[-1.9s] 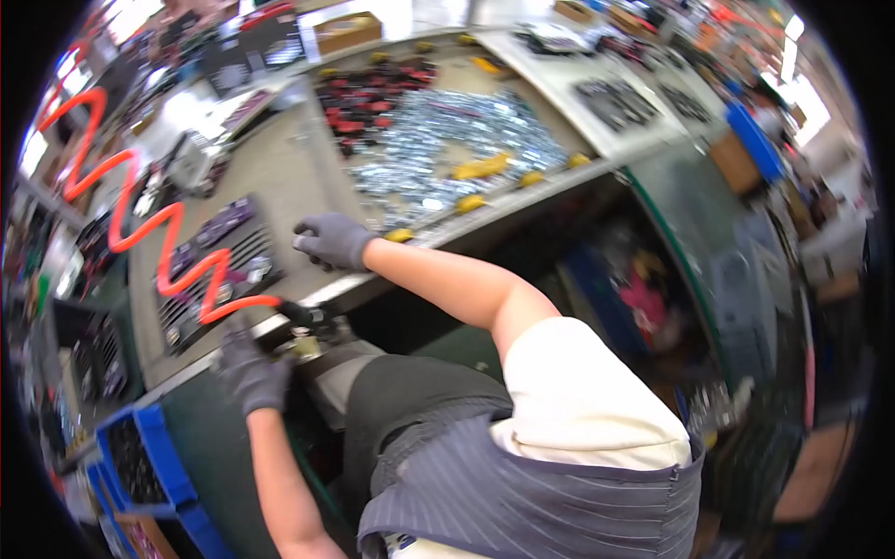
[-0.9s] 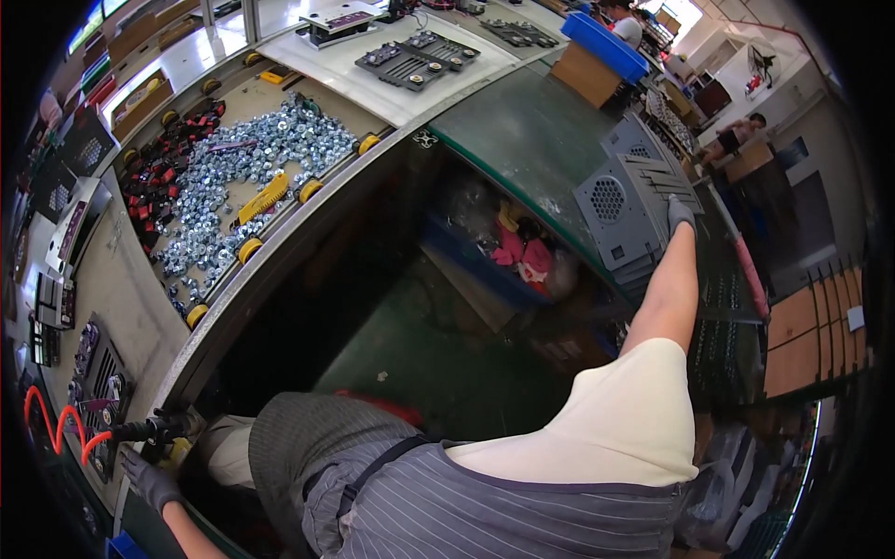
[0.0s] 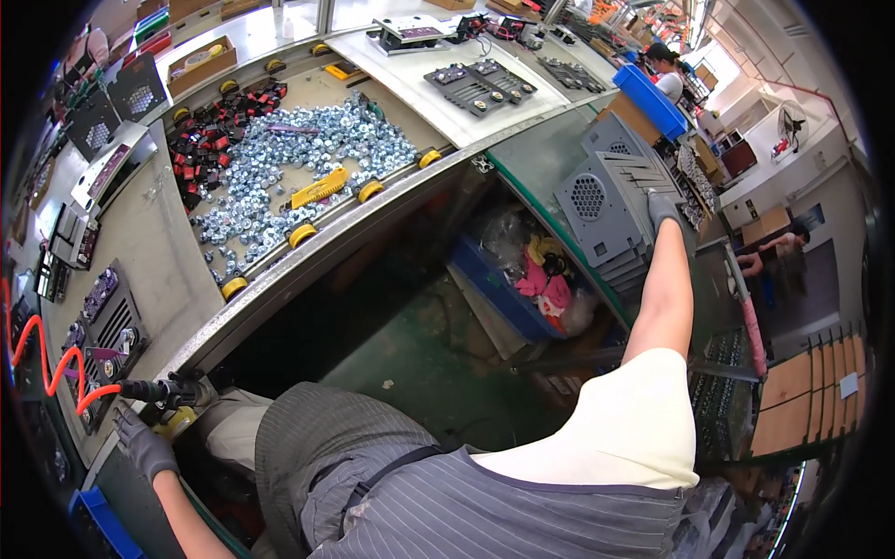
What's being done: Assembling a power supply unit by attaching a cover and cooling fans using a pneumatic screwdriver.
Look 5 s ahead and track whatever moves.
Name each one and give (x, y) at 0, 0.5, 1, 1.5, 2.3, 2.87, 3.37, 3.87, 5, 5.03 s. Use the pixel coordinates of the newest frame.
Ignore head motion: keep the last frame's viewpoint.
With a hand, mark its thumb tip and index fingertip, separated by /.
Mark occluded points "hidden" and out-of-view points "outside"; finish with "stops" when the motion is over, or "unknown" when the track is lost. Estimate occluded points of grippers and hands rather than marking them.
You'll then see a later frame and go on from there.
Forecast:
gray vented metal cover: (597, 212) (594, 189) (574, 192) (516, 203) outside outside outside stops
gray vented metal cover: hidden hidden (580, 129) (520, 95) (185, 519) (172, 515) stops
right hand: (652, 184)/(659, 198) (585, 149)/(598, 153) (584, 145)/(597, 147) (566, 136)/(552, 135) (229, 523)/(188, 494) (151, 462)/(134, 447) (164, 496)/(135, 467) unknown

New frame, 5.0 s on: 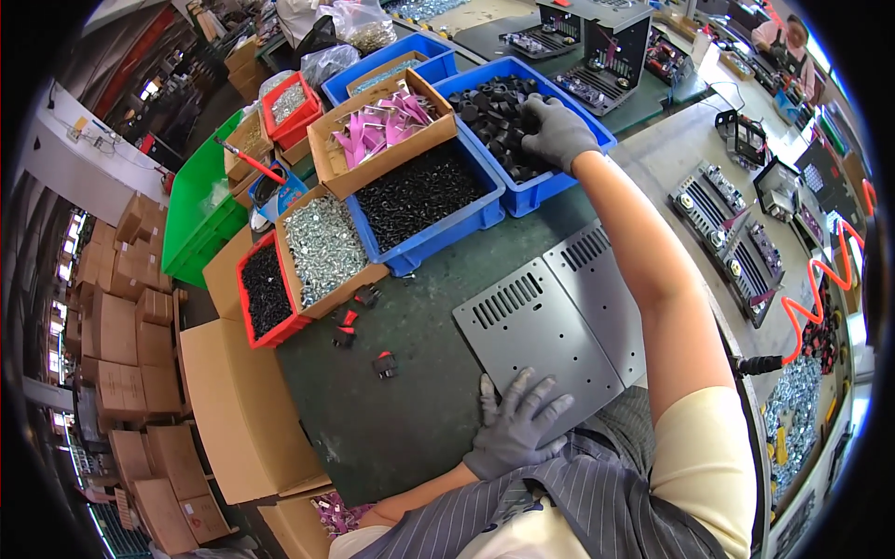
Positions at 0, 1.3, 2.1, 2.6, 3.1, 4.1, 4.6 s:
black rubber foot: hidden hidden (537, 322) (524, 355) (501, 342) (510, 302) (510, 302)
black rubber foot: hidden hidden hidden (563, 322) (581, 331) (584, 354) (584, 354)
left hand: (568, 442)/(571, 399) (554, 331)/(532, 256) (550, 337)/(542, 291) (486, 355)/(469, 312) (499, 362)/(490, 321) (491, 353)/(486, 318) (489, 349)/(485, 319)
right hand: (532, 143)/(531, 107) (567, 319)/(560, 257) (607, 319)/(625, 283) (611, 335)/(617, 302) (604, 332)/(623, 308) (595, 298)/(593, 277) (606, 326)/(602, 311)

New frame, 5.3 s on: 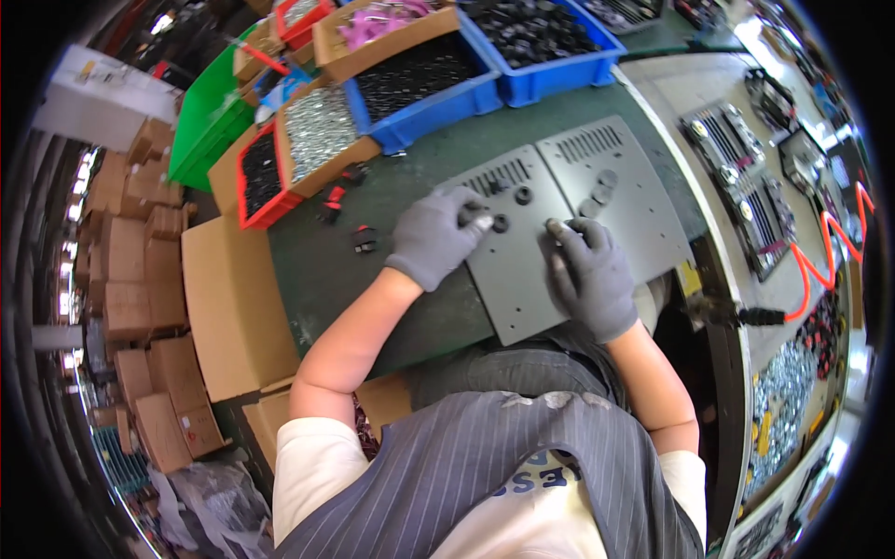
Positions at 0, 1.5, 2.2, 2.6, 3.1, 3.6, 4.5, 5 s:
pneumatic screwdriver: (731, 316) (731, 316) (733, 312) (858, 387) (794, 318) (749, 343) (771, 430) (770, 451)
black rubber foot: (554, 235) (561, 254) stops
handful of silver screws: hidden (311, 130) (313, 138) (319, 166) (475, 272) (518, 286) (532, 295) (535, 293)
left hand: (488, 219)/(477, 207) (307, 118)/(312, 111) (302, 117)/(312, 112) (308, 140)/(312, 126) (470, 230)/(489, 243) (524, 241)/(546, 264) (541, 246)/(558, 277) (543, 247)/(559, 280)
right hand: (559, 264)/(560, 226) (662, 346)/(669, 342) (704, 316)/(713, 303) (822, 372)/(847, 290) (653, 265)/(678, 205) (656, 268)/(686, 228) (681, 313)/(714, 272) (696, 318)/(729, 276)

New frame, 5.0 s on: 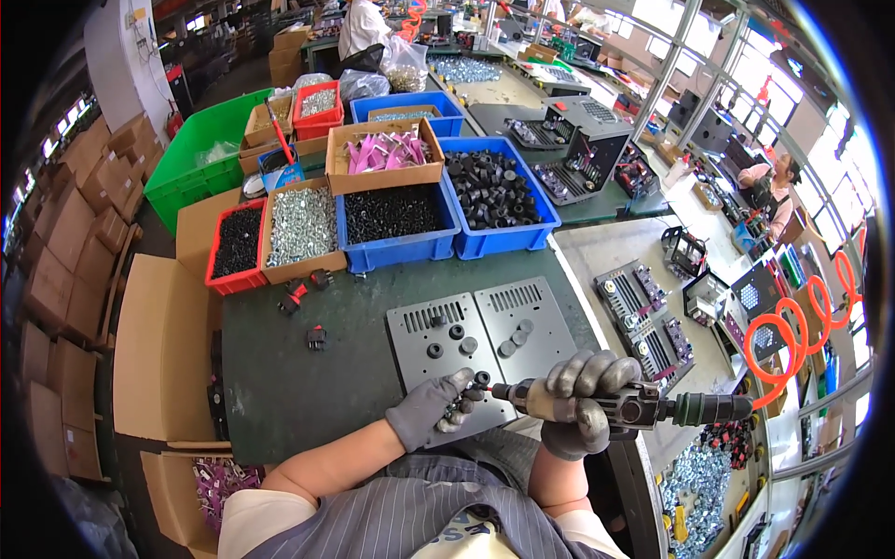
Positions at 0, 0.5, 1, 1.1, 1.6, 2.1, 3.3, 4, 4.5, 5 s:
pneumatic screwdriver: (622, 405) (611, 391) (596, 336) (602, 323) (559, 284) (519, 260) (450, 240) (579, 338) (574, 364) (589, 356)
black rubber foot: (436, 320) (436, 320) (436, 320) (436, 320) (435, 320) (398, 320) (410, 321) (402, 322) stops
handful of silver screws: (456, 407) (452, 419) (425, 422) (400, 393) hidden hidden hidden (417, 376) (433, 393) (455, 387)
left hand: (468, 371)/(477, 398) (465, 378)/(472, 406) (432, 375)/(454, 411) (403, 347)/(430, 381) (442, 326)/(444, 310) (405, 325)/(406, 307) (408, 314)/(406, 302) (424, 344)/(441, 337) (443, 358)/(465, 371) (462, 353)/(484, 358)
right hand: (588, 407)/(614, 382) (584, 406)/(604, 366) (597, 345)/(583, 307) (606, 323)/(592, 289) (540, 289)/(537, 261) (490, 267)/(489, 246) (414, 262)/(420, 230) (552, 342)/(554, 298) (551, 368)/(567, 331) (598, 352)/(595, 319)

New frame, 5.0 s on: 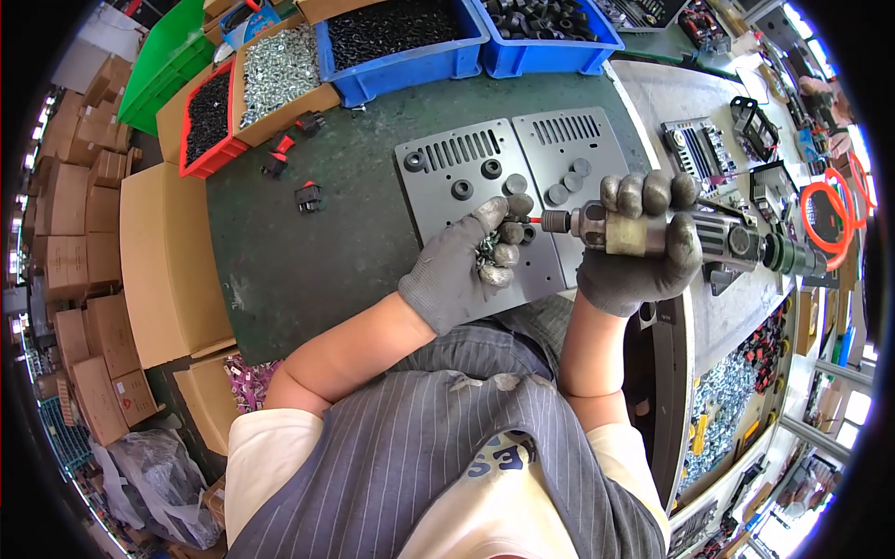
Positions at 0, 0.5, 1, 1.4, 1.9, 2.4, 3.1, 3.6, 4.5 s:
pneumatic screwdriver: (678, 235) (688, 274) (706, 194) (671, 97) (562, 32) (607, 46) (708, 264) (717, 152) (586, 29)
black rubber foot: (491, 169) (491, 169) (491, 169) (499, 139) (494, 142) (500, 137) stops
black rubber foot: (515, 184) (515, 184) (515, 184) (515, 184) (515, 184) (515, 184) (515, 184) (523, 179) (535, 126)
handful of silver screws: (487, 247) (494, 248) (479, 195) (467, 158) (454, 118) (417, 217) (479, 248) hidden hidden
left hand: (496, 201)/(526, 208) (497, 202)/(530, 209) (507, 222)/(513, 217) (499, 150)/(495, 131) (479, 129)/(480, 106) (429, 178)/(453, 178) (495, 202)/(524, 208) (527, 181)/(521, 163) (529, 137)/(520, 118)
right hand: (691, 232)/(690, 181) (688, 274)/(711, 221) (713, 182)/(703, 144) (621, 83)/(626, 65) (511, 53)/(518, 46) (552, 53)/(554, 27) (672, 260)/(690, 212) (682, 134)/(688, 107) (539, 45)/(549, 42)

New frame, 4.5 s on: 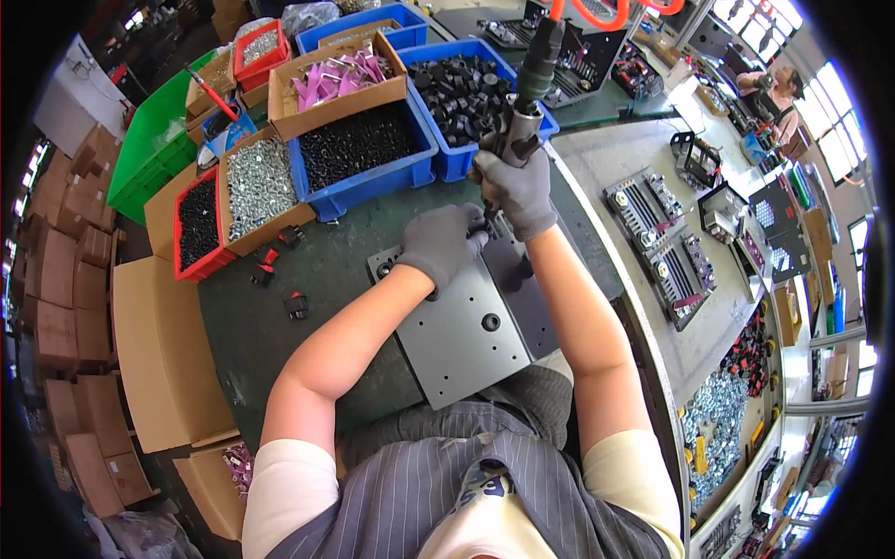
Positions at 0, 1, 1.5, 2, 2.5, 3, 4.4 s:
pneumatic screwdriver: (520, 129) (632, 289) (645, 331) (657, 334) (672, 331) (691, 244) (641, 161)
black rubber foot: (510, 238) (510, 238) (510, 238) (510, 238) (510, 238) (504, 220) (537, 217)
handful of silver screws: hidden (418, 327) (465, 361) (477, 357) hidden hidden hidden
left hand: (484, 234)/(474, 217) (424, 283)/(444, 282) (466, 297)/(463, 349) (485, 298)/(468, 359) (519, 305)/(515, 316) (506, 228)/(502, 212) (545, 209)/(538, 194)
right hand: (481, 154)/(489, 148) (615, 301)/(614, 234) (648, 343)/(647, 286) (655, 344)/(659, 293) (674, 336)/(674, 298) (671, 239)/(671, 211) (602, 170)/(612, 141)

